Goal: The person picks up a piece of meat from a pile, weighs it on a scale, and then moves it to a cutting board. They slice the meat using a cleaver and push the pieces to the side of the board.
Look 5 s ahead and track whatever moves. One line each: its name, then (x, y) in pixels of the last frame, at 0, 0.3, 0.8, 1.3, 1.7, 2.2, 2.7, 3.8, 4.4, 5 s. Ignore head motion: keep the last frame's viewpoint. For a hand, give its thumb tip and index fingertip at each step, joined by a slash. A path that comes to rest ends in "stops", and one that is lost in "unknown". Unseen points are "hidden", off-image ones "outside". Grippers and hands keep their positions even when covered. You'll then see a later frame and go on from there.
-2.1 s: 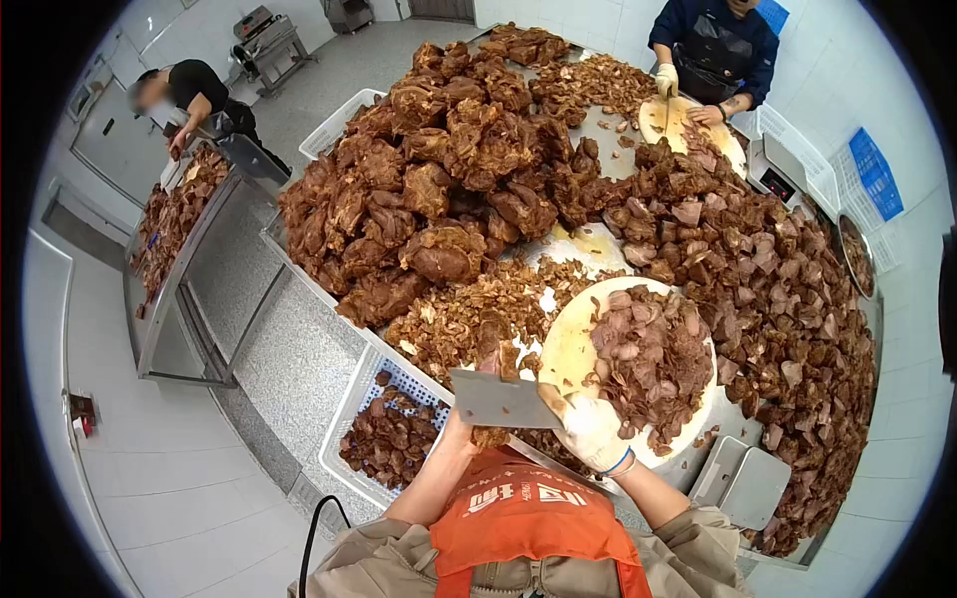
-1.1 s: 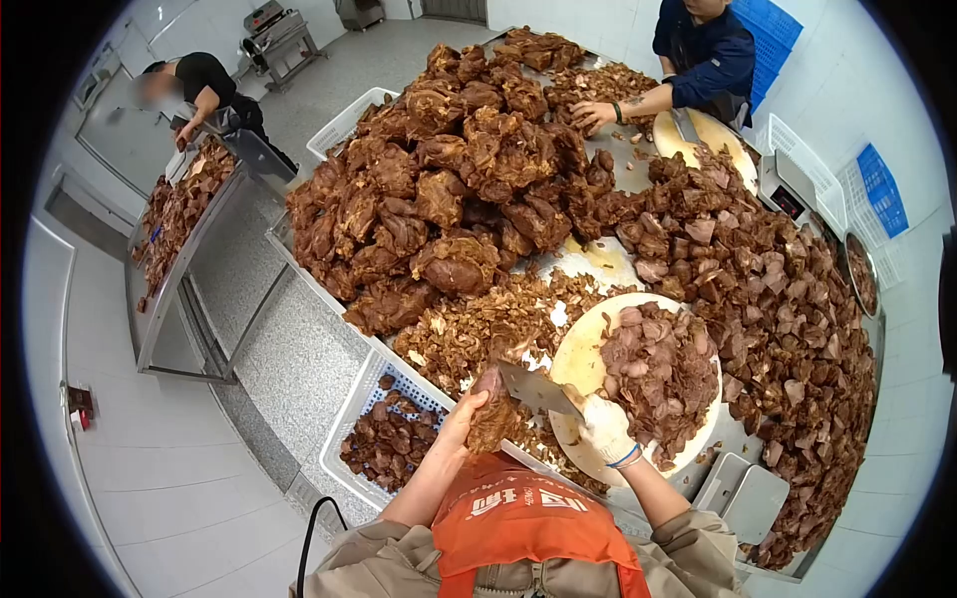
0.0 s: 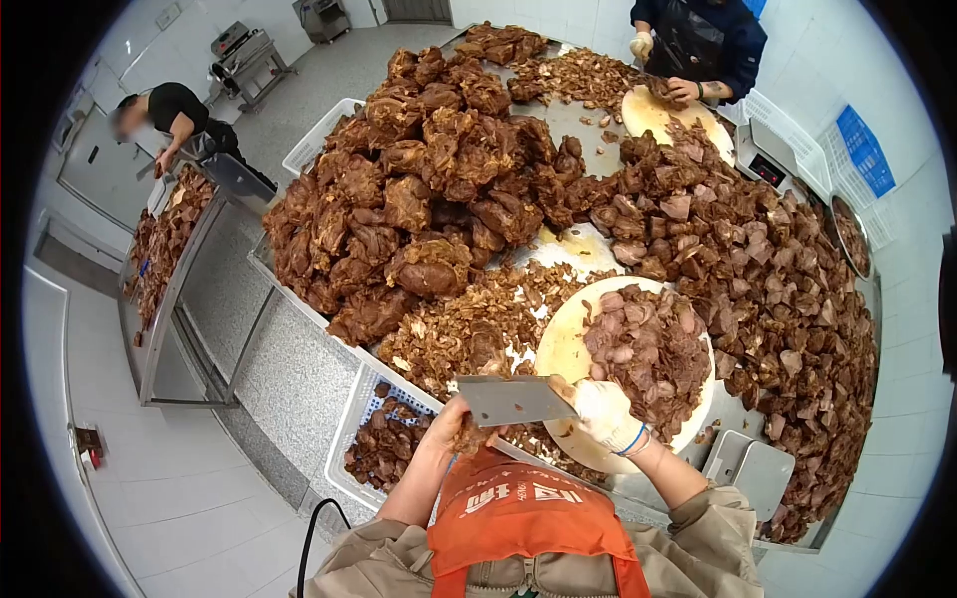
steel cleaver: (514, 399) (517, 380) (566, 345) (486, 416) (553, 375) (567, 340) (556, 311) (498, 405) (517, 395) (513, 370)
tapered piece of braised meat: (473, 431) (487, 421) (503, 398) (495, 387) (493, 402) (510, 380) (523, 402) (499, 435) (492, 428) (493, 409)
left hand: (475, 389)/(502, 389) (479, 394)/(505, 380) (489, 401)/(494, 353) (493, 386)/(502, 374) (495, 406)/(489, 362) (490, 373)/(482, 353) (515, 405)/(507, 373) (486, 400)/(491, 383) (483, 405)/(490, 382) (471, 403)/(498, 376)
right hand: (576, 406)/(551, 379) (576, 400)/(562, 382) (576, 394)/(574, 389) (566, 412)/(543, 386) (594, 406)/(583, 380) (561, 392)/(556, 394) (560, 374)/(565, 356) (571, 412)/(550, 384) (579, 398)/(558, 371) (573, 391)/(562, 369)

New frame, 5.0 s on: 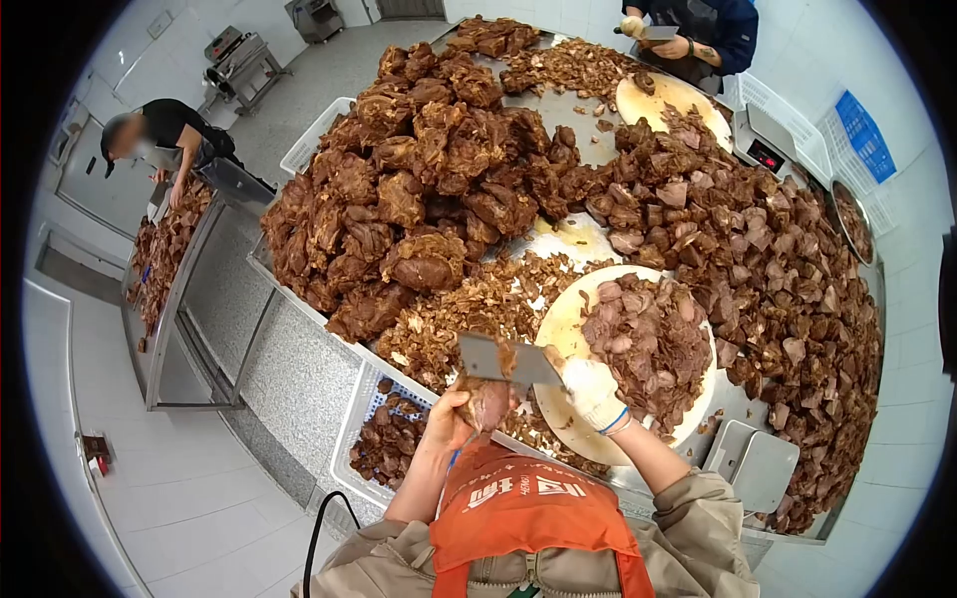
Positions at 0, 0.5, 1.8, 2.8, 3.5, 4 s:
steel cleaver: (508, 362) (474, 390) (576, 344) (498, 385) (546, 377) (514, 418)
tapered piece of braised meat: (487, 402) (480, 425) (468, 383) hidden (495, 397) (501, 380)
left hand: (465, 396)/(492, 369) (441, 378)/(468, 367) (444, 395)/(468, 361) (512, 418)/(498, 383) (491, 422)/(482, 375) (504, 412)/(490, 364)
right hand: (570, 382)/(558, 360) (549, 414)/(531, 387) (591, 387)/(585, 362) (552, 415)/(549, 373) (565, 411)/(554, 386) (585, 436)/(579, 409)

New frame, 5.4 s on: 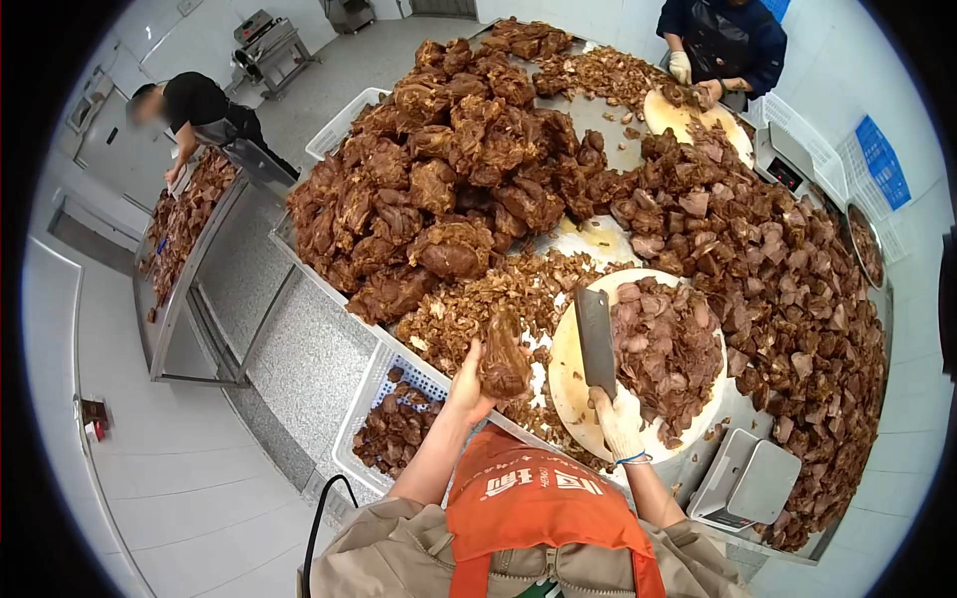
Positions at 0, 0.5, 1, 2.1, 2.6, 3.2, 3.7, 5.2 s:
steel cleaver: (595, 341) (625, 337) (657, 303) (537, 390) (551, 390) (534, 396) (547, 390) (569, 404)
tapered piece of braised meat: (504, 359) (544, 357) (573, 371) hidden (511, 372) (501, 369) (494, 375) (501, 403)
left hand: (476, 339)/(513, 339) (523, 347)/(544, 341) (547, 382)/(548, 356) (534, 386)/(535, 365) (525, 394)/(499, 348) (523, 394)/(501, 348) (511, 397)/(495, 355) (505, 399)/(525, 379)
right hand: (596, 390)/(595, 394) (600, 390)/(600, 390) (621, 359)/(631, 343) (600, 400)/(585, 372) (580, 422)/(577, 396) (572, 450)/(575, 427) (601, 429)/(599, 407) (644, 410)/(629, 384)

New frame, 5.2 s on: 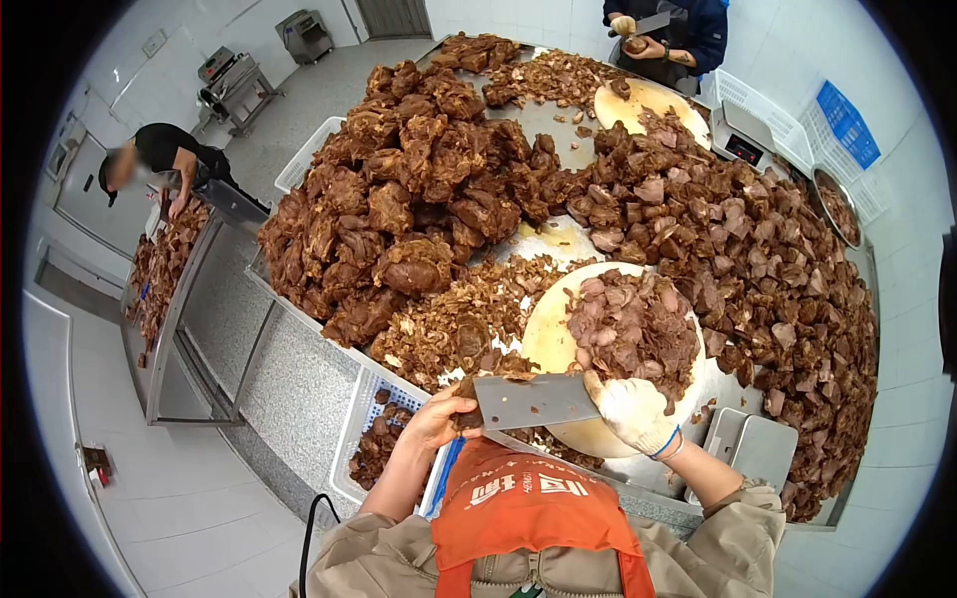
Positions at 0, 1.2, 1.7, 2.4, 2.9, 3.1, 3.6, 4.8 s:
steel cleaver: (534, 401) (524, 393) (491, 371) (479, 365) (555, 393) (569, 444) (615, 421) (648, 438)
tapered piece of braised meat: (468, 407) (474, 363) (473, 360) (453, 356) (519, 370) (685, 414) (776, 449) (640, 377)
left hand: (470, 402)/(489, 381) (493, 386)/(466, 333) (497, 378)/(453, 348) (474, 369)/(437, 339) (519, 384)/(516, 346) (691, 424)/(696, 395) (777, 434)/(781, 409) (628, 399)/(642, 347)
right hand: (611, 399)/(592, 375) (566, 444)/(576, 429) (535, 425)/(541, 403) (527, 414)/(533, 401) (573, 431)/(579, 434) (594, 452)/(591, 447) (623, 465)/(621, 453) (650, 487)/(650, 491)

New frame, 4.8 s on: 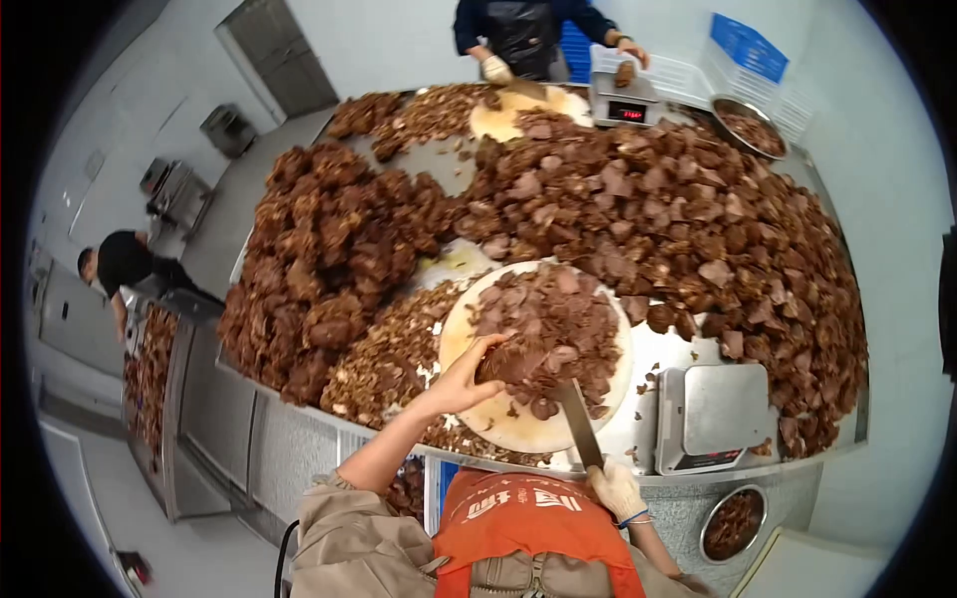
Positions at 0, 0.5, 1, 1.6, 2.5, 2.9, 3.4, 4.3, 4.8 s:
steel cleaver: (577, 422) (478, 399) (470, 399) (467, 403) (465, 398) (468, 393) (458, 385) (503, 411) (569, 427)
tapered piece of braised meat: (510, 363) (463, 400) (468, 397) (465, 399) (465, 397) (464, 398) (461, 399) (663, 390) (726, 407)
left hand: (502, 387)/(504, 335) (453, 422)/(439, 396) (459, 417)/(450, 403) (460, 416)/(452, 403) (462, 409)/(455, 398) (461, 408)/(454, 397) (462, 407)/(455, 395) (651, 401)/(656, 380) (582, 329)/(591, 303)
right hand: (593, 470)/(599, 474) (501, 442)/(510, 439) (493, 439)/(499, 440) (495, 442)/(500, 440) (487, 431)/(492, 434) (490, 433)/(497, 436) (487, 419)/(490, 421) (542, 453)/(543, 454) (597, 472)/(600, 473)

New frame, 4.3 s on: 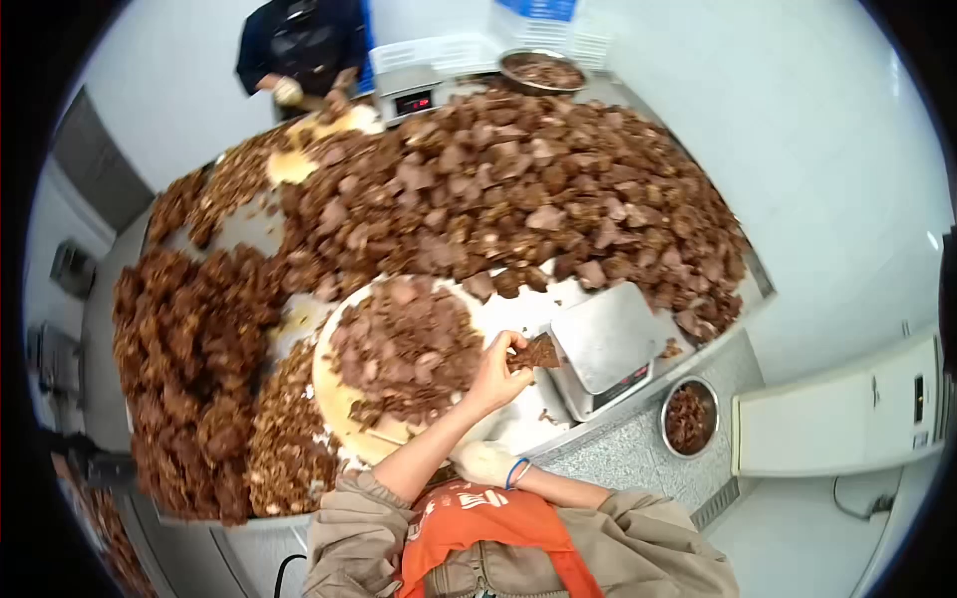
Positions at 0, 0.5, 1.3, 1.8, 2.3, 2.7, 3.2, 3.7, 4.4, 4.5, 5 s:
steel cleaver: (401, 441) (465, 427) (642, 331) (695, 321) (681, 317) (644, 359) (603, 297) (469, 361) (299, 367) (301, 375) (290, 513)
tapered piece of braised meat: (534, 353) (609, 335) (621, 310) hidden hidden hidden hidden hidden hidden hidden hidden
small cut chunk of braised meat: (366, 411) (366, 411) (409, 411) (616, 337) (616, 337) (609, 335) hidden hidden hidden hidden hidden
left hand: (526, 369)/(520, 348) (418, 339)/(414, 310) (414, 420)/(399, 409) (564, 362)/(569, 329) (326, 427)/(318, 417) (326, 432)/(317, 420) (279, 477)/(269, 472) (305, 468)/(289, 461) (274, 490)/(297, 454) (277, 490)/(297, 456) (284, 491)/(292, 487)
right hand: (457, 461)/(460, 461) (517, 453)/(520, 452) (681, 354)/(685, 352) (709, 368)/(710, 373) (705, 362)/(705, 365) (683, 383)/(690, 386) (627, 337)/(630, 348) (504, 398)/(510, 409) (336, 408)/(345, 408) (344, 417)/(339, 409) (343, 491)/(299, 483)

